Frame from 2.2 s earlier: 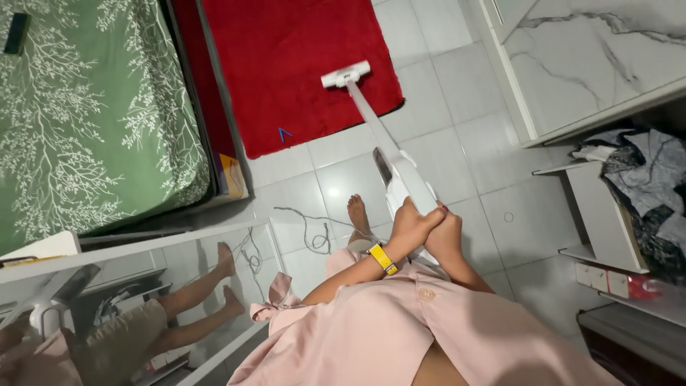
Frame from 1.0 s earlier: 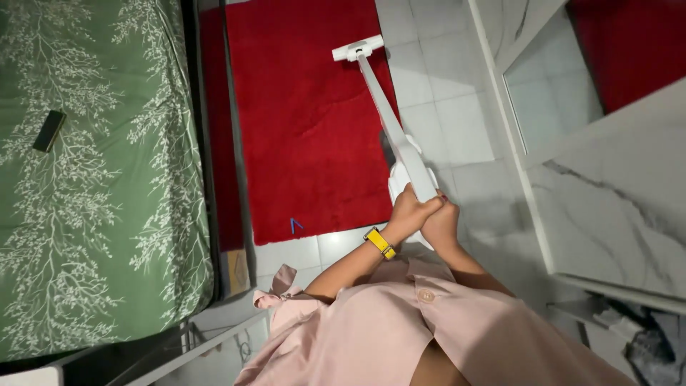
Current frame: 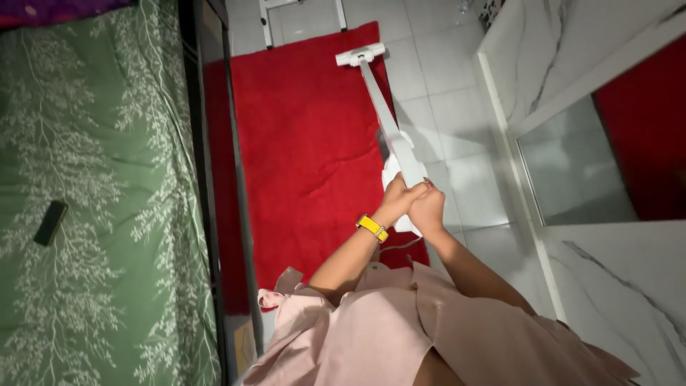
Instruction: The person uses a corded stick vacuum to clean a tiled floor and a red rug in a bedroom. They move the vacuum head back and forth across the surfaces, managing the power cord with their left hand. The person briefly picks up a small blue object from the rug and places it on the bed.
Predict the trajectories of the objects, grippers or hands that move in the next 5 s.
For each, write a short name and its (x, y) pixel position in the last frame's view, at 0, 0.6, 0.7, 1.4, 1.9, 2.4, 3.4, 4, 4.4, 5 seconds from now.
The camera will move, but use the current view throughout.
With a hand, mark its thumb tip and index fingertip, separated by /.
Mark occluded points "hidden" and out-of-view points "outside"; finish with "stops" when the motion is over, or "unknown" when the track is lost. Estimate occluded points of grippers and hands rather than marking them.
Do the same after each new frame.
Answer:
white corded stick vacuum: (393, 136) (366, 67) (364, 64) (363, 73) (371, 101) (385, 146) (414, 235) (417, 248) (418, 258) (418, 270)
left hand: (433, 187)/(419, 183) (394, 102)/(388, 104) (390, 97)/(384, 99) (389, 99)/(384, 105) (397, 134)/(392, 137) (413, 183)/(406, 185) (457, 293)/(428, 270) (448, 294)/(436, 283) (453, 308)/(441, 297) (454, 321)/(441, 308)
right hand: (405, 189)/(413, 185) (372, 114)/(379, 114) (368, 108)/(376, 109) (368, 114)/(374, 117) (375, 143)/(382, 148) (391, 186)/(398, 191) (415, 268)/(422, 275) (422, 292)/(427, 299) (422, 301)/(428, 306) (424, 312)/(429, 317)

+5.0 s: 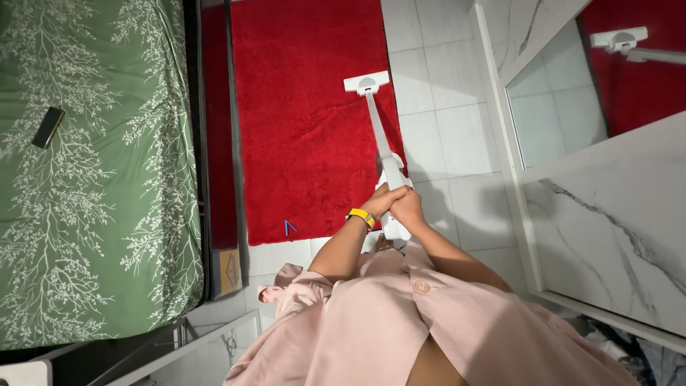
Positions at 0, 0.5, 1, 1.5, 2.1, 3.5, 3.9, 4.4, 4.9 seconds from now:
white corded stick vacuum: (385, 152) (376, 179) (371, 203) (366, 223) (364, 235) (394, 290) (402, 321) (402, 334) (391, 348)
left hand: (412, 191)/(404, 191) (398, 219)/(394, 215) (392, 245)/(389, 240) (388, 271)/(383, 262) (385, 287)/(381, 276) (423, 350)/(415, 335) (435, 384)/(425, 368) outside/(425, 380) outside
right hand: (388, 194)/(394, 201) (376, 218)/(381, 225) (371, 242)/(376, 248) (366, 263)/(371, 268) (366, 277)/(371, 281) (399, 335)/(405, 336) (409, 368)/(415, 367) (407, 382)/(413, 381) outside

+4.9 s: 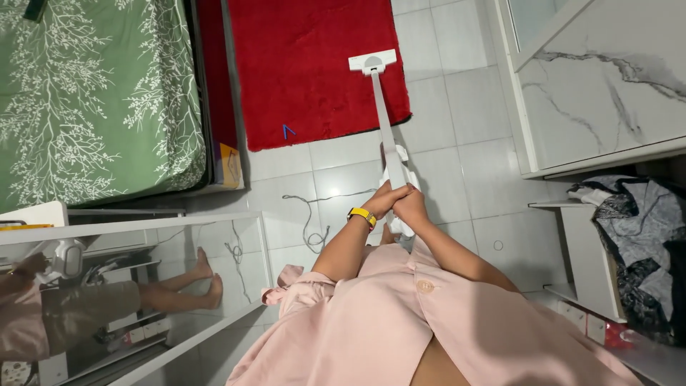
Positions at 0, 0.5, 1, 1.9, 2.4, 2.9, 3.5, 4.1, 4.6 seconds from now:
white corded stick vacuum: (389, 143) (381, 159) (381, 180) (383, 213) (389, 220) (415, 230) (437, 241) (452, 255) (457, 263)
left hand: (413, 189)/(410, 181) (401, 209)/(398, 200) (402, 231)/(398, 219) (404, 277)/(399, 262) (416, 277)/(408, 267) (453, 290)/(440, 276) (480, 298)/(467, 284) (504, 314)/(486, 298) (522, 330)/(496, 311)
right hand: (391, 194)/(398, 195) (384, 210)/(391, 211) (384, 229)/(391, 230) (388, 260)/(396, 259) (397, 269)/(403, 268) (427, 276)/(433, 275) (450, 286)/(455, 286) (467, 299)/(472, 298) (469, 312)/(474, 311)

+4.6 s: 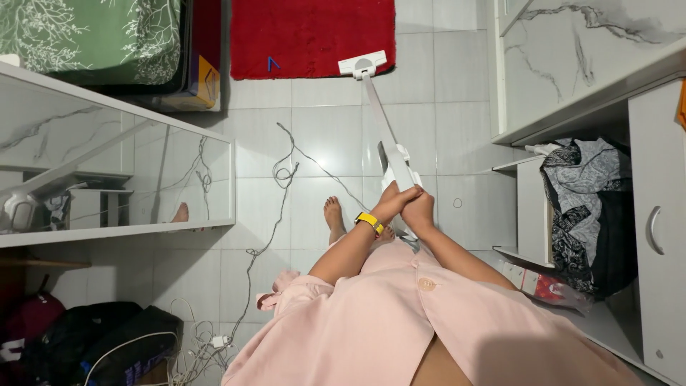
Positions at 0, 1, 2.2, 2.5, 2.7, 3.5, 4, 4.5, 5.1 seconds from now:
white corded stick vacuum: (390, 145) (311, 87) outside outside outside outside outside outside outside
left hand: (431, 191)/(417, 187) (340, 126)/(335, 131) outside outside outside outside outside outside outside
right hand: (398, 202)/(404, 206) (331, 157)/(338, 162) outside/(319, 10) outside outside outside outside outside outside

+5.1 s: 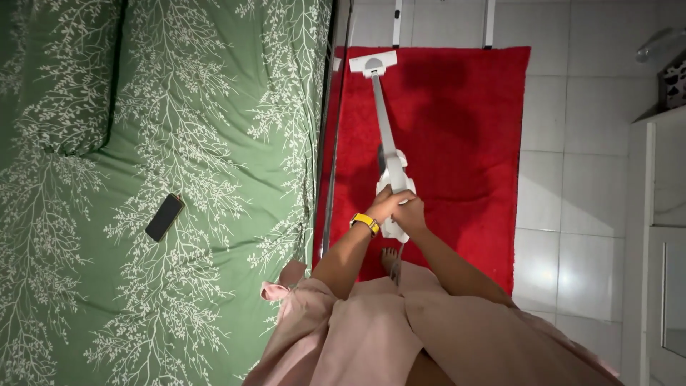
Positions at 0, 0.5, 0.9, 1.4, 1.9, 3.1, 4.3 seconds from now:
white corded stick vacuum: (389, 149) (382, 183) (379, 225) (376, 262) (372, 306) (376, 366) outside
left hand: (419, 196)/(403, 192) (407, 231)/(391, 224) (405, 278)/(390, 265) (400, 320)/(386, 302) (396, 372)/(382, 346) outside outside
right hand: (384, 207)/(391, 217) (374, 236)/(382, 246) (372, 276)/(380, 285) (370, 311)/(378, 320) (369, 355)/(377, 364) outside outside

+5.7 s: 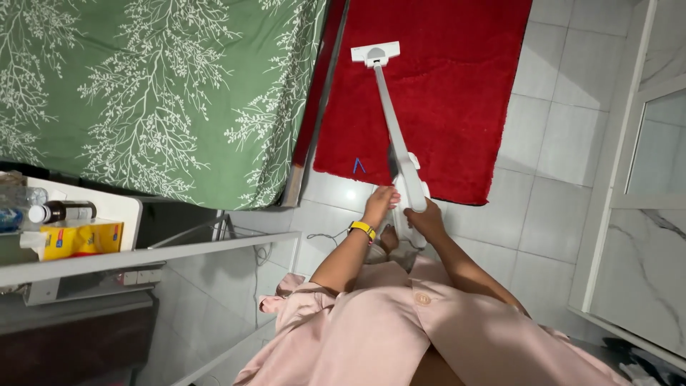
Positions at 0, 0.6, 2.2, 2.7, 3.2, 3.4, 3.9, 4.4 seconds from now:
white corded stick vacuum: (400, 150) (392, 148) hidden hidden (412, 162) (413, 157) (401, 154) (383, 186)
small blue clip: (358, 165) (358, 165) (362, 164) (362, 170) (377, 178) (380, 192) (376, 220) (349, 225)
left hand: (395, 187)/(395, 190) (368, 174)/(367, 172) (361, 170)/(367, 161) (363, 170)/(365, 171) (373, 178)/(380, 173) (374, 192)/(383, 186) (373, 200)/(378, 210) (347, 216)/(336, 207)

